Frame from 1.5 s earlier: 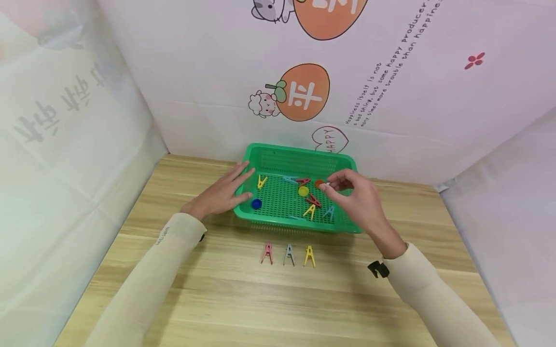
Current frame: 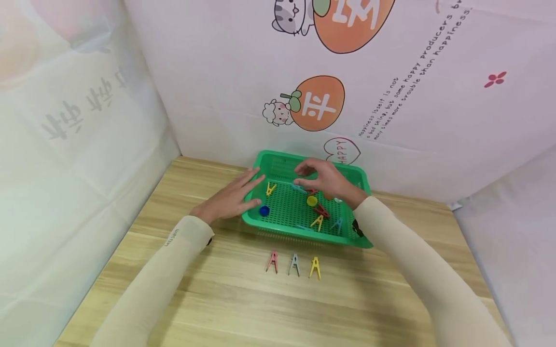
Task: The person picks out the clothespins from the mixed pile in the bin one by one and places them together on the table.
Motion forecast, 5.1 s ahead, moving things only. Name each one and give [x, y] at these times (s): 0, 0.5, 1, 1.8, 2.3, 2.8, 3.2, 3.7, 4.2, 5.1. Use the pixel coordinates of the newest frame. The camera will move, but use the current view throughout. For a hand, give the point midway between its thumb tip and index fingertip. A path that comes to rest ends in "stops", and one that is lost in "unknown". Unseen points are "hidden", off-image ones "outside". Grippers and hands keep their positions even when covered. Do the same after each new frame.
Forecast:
yellow clothespin: [270, 189] [270, 189] [270, 189] [270, 191] [270, 191] [274, 195] [283, 195] [295, 196] [301, 193] [329, 214]
right hand: [300, 178] [288, 179] [282, 182] [273, 189] [276, 192] [280, 195] [289, 197] [300, 198] [307, 196] [337, 219]

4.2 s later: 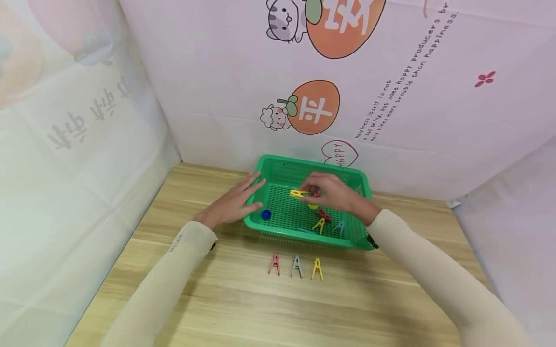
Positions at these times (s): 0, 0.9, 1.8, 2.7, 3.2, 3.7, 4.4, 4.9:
yellow clothespin: [299, 195] [327, 214] [347, 244] [349, 264] [346, 265] [341, 267] [336, 265] [336, 264]
right hand: [305, 198] [335, 220] [353, 250] [355, 268] [351, 270] [343, 272] [339, 269] [341, 267]

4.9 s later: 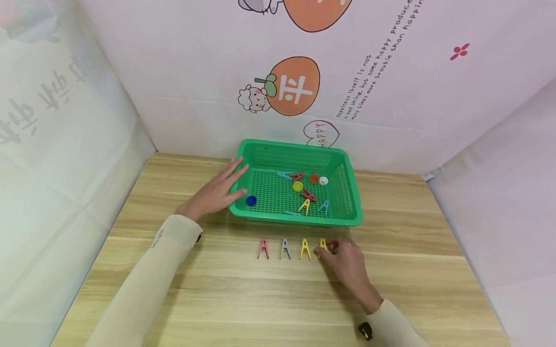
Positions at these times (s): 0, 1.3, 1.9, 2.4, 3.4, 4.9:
yellow clothespin: [305, 205] [305, 205] [305, 205] [305, 205] [305, 209] [309, 194]
right hand: [327, 248] [344, 214] [326, 198] [316, 201] [309, 211] [312, 198]

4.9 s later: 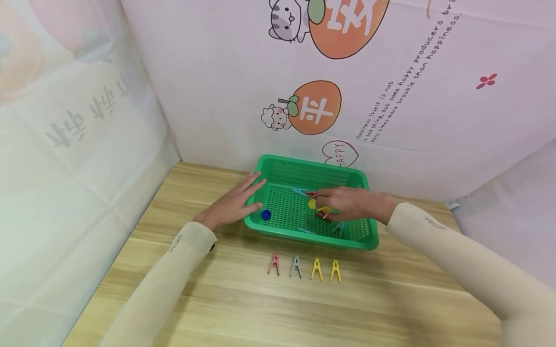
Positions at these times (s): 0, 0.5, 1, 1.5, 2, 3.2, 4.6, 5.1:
yellow clothespin: [325, 211] [333, 213] [348, 237] [359, 278] [364, 289] [358, 279] stops
right hand: [328, 216] [336, 219] [350, 245] [360, 281] [365, 284] [358, 277] stops

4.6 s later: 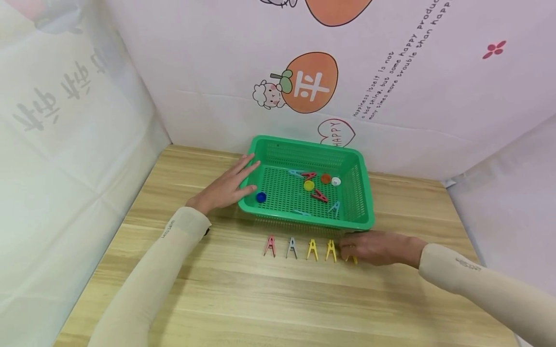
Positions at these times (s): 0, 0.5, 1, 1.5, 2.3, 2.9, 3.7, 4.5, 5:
right hand: [355, 258] [355, 259] [356, 256] [352, 255] [354, 193] [338, 166] [307, 162] [302, 177] [302, 167]

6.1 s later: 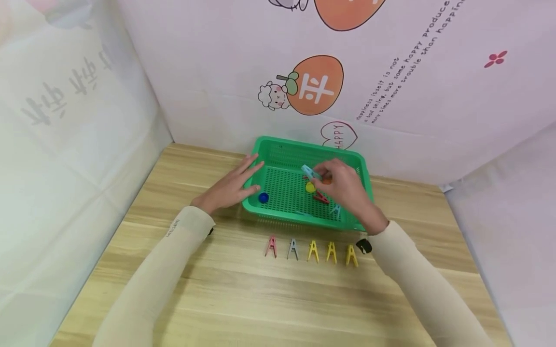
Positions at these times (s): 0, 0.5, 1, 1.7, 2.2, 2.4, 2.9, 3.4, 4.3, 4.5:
light blue clothespin: [310, 173] [307, 194] [298, 230] [286, 255] [273, 262] [271, 265] [270, 271] stops
right hand: [319, 178] [315, 201] [307, 237] [290, 262] [280, 269] [277, 271] [275, 275] [273, 276] [306, 248] [320, 231]

